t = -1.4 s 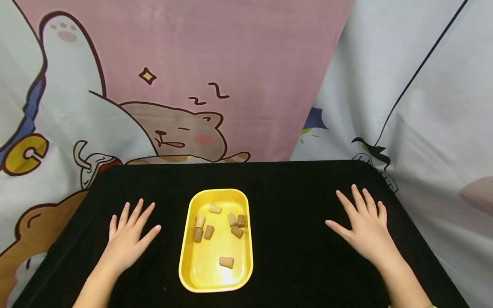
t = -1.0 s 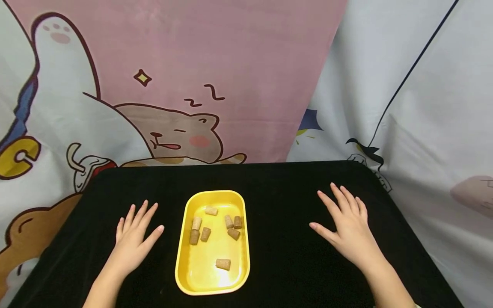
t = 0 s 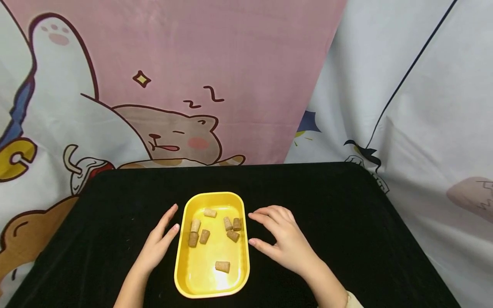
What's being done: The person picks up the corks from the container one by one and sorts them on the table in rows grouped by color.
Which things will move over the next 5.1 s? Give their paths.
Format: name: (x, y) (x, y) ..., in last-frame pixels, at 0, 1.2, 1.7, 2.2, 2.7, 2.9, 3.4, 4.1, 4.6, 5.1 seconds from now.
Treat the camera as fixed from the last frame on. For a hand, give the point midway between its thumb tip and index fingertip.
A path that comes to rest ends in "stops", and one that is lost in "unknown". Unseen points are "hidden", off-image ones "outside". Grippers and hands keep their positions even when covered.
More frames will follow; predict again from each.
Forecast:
light tan cork: (223, 267) (223, 267) (222, 265) (220, 265) (220, 260) (219, 255) (225, 243) (251, 215) (258, 213) (261, 211)
left hand: (182, 215) (189, 222) stops
right hand: (254, 230) (224, 265) (228, 269) (226, 268) (225, 263) (225, 258) (230, 246) (255, 216) (265, 212) (268, 208)

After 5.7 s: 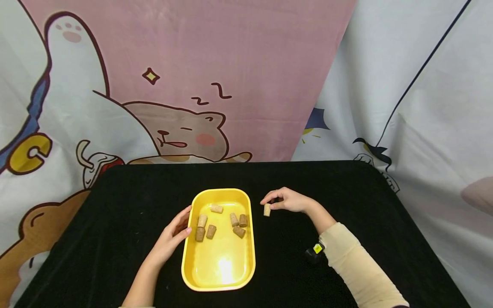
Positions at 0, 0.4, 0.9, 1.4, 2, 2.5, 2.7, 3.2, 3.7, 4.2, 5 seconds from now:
right hand: (271, 206) (269, 208) (268, 206) (267, 200) (252, 205) (235, 208) (229, 209) (221, 209) stops

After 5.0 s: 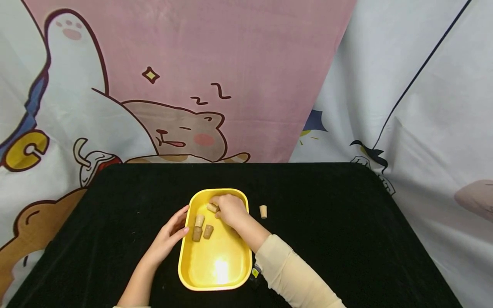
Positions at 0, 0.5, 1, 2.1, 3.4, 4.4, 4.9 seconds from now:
light tan cork: (212, 207) (213, 209) (213, 210) (218, 205) (268, 202) (275, 210) (273, 211)
right hand: (217, 209) (216, 209) (217, 211) (223, 206) (273, 203) (281, 212) (280, 213)

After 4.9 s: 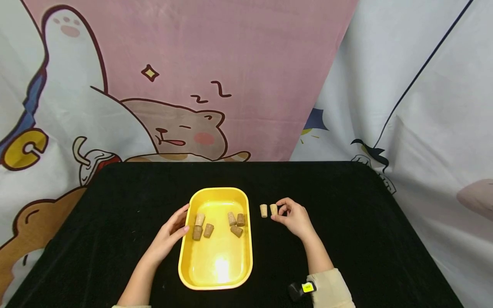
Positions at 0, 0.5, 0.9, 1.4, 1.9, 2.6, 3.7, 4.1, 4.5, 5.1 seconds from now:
light tan cork: (232, 218) (232, 218) (232, 218) (232, 218) (232, 218) (232, 218) (230, 219) (228, 217) (226, 210) (225, 202)
right hand: (280, 212) (280, 210) (277, 205) (257, 204) (240, 212) (233, 212) (230, 215) (231, 212) (231, 209) (234, 204)

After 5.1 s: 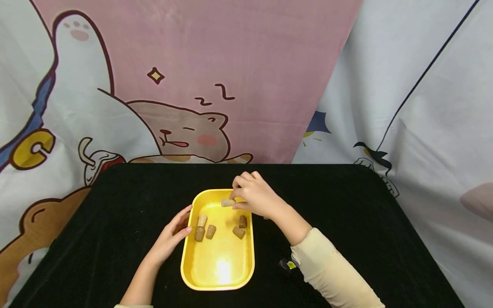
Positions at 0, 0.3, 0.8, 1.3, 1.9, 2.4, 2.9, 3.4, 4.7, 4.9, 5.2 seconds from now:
light tan cork: (228, 203) (234, 197) (250, 196) (267, 197) (283, 205) (287, 209) stops
right hand: (237, 205) (242, 201) (258, 201) (275, 204) (290, 211) (293, 215) (293, 218) (292, 219) (288, 212) (283, 213) (271, 216)

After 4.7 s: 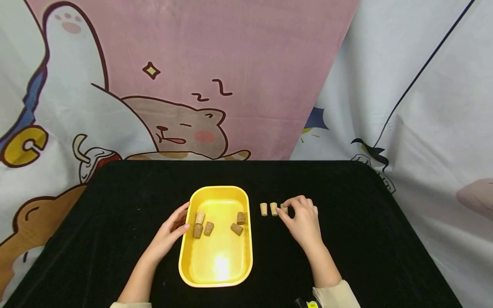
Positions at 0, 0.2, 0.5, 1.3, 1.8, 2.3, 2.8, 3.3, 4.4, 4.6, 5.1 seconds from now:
right hand: (286, 209) (281, 210) (270, 213) (219, 214) (208, 213) (203, 215) stops

